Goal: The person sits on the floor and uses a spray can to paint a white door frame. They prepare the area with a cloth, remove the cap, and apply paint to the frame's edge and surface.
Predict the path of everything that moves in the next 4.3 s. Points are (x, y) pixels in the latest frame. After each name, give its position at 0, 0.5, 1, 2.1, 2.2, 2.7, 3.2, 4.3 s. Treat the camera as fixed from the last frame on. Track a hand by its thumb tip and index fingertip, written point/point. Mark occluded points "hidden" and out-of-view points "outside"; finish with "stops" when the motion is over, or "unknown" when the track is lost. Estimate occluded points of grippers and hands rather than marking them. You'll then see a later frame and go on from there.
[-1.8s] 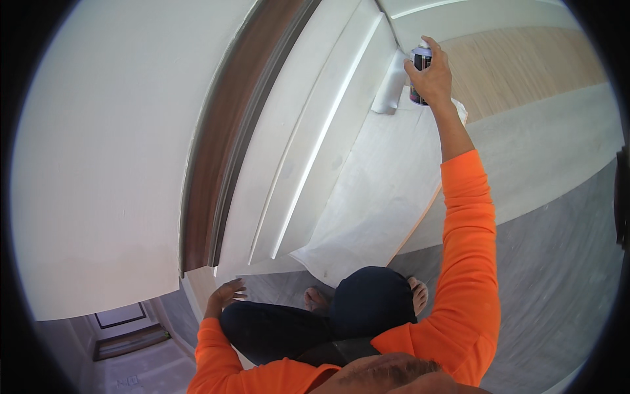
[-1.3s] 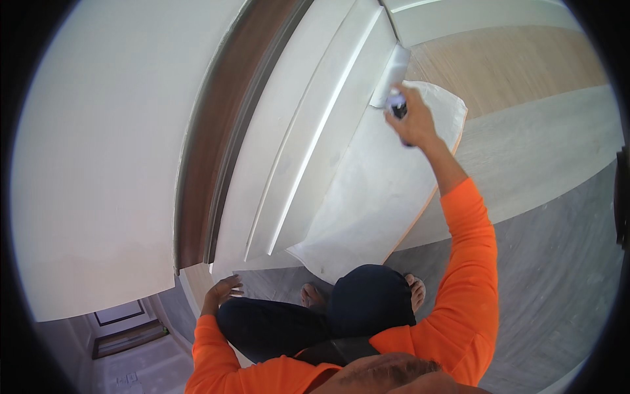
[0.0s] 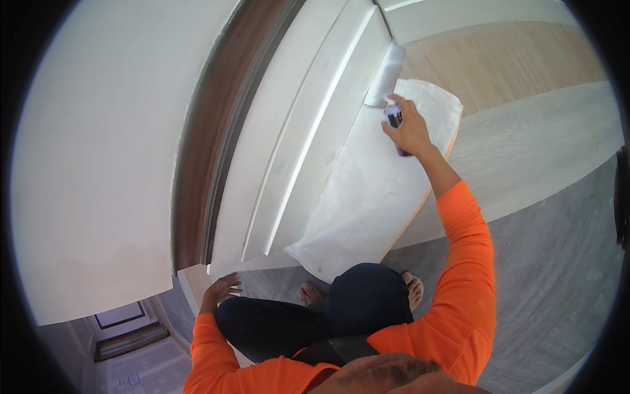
spray paint can: (398, 127) (404, 114) (405, 90) (416, 94) (410, 107) (371, 202) (397, 154) (373, 189)
right hand: (387, 125)/(390, 97) (393, 107)/(402, 80) (395, 81)/(409, 58) (404, 85)/(418, 61) (398, 99)/(409, 73) (360, 199)/(359, 173) (386, 143)/(405, 119) (361, 184)/(367, 158)

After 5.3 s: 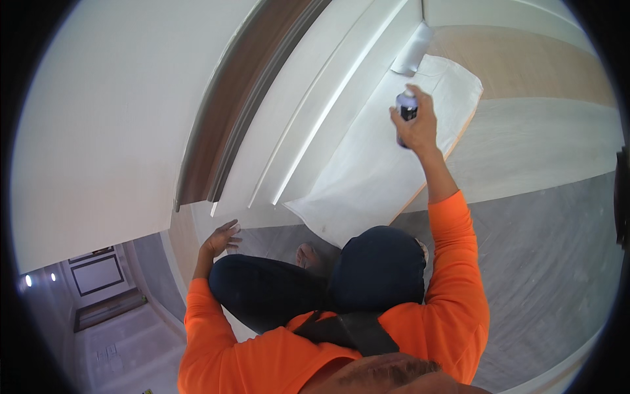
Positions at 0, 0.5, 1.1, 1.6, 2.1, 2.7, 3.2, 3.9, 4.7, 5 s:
spray paint can: (407, 118) (356, 177) (400, 125) (328, 203) (341, 197) (342, 194) (344, 219) (373, 181) (382, 168) (355, 193)
left hand: (237, 226)/(235, 221) (238, 228)/(237, 222) (240, 225)/(239, 218) (245, 226)/(244, 217) (249, 227)/(249, 215) (249, 228)/(248, 216) (263, 230)/(262, 211) (247, 219)/(244, 203) (252, 226)/(247, 212) (250, 224)/(245, 209)
right hand: (394, 110)/(409, 86) (349, 180)/(347, 155) (386, 120)/(394, 91) (326, 212)/(309, 191) (334, 202)/(319, 182) (337, 200)/(326, 179) (341, 223)/(332, 205) (363, 183)/(366, 162) (371, 170)/(380, 149) (349, 195)/(348, 175)

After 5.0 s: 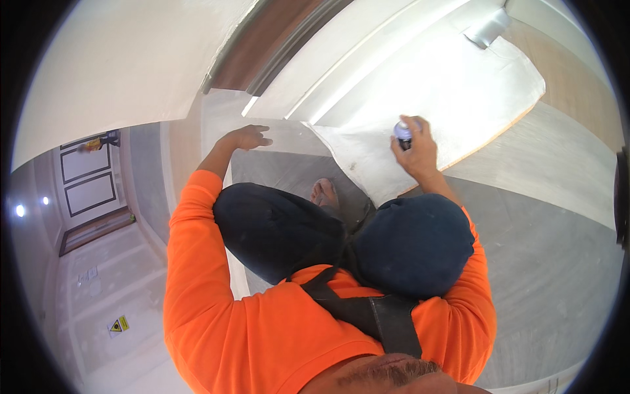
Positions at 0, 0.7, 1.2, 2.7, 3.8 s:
spray paint can: (405, 137) (362, 151) (378, 151) (364, 140) (355, 143)
white drop cloth: (433, 118) (433, 118) (433, 118) (433, 118) (417, 121)
left hand: (271, 144)/(266, 128) (270, 142)/(265, 128) (272, 145)/(267, 128) (262, 145)/(263, 132) (288, 119)/(281, 130)
right hand: (396, 137)/(403, 116) (359, 161)/(349, 138) (376, 161)/(365, 139) (359, 155)/(346, 133) (357, 157)/(338, 135)

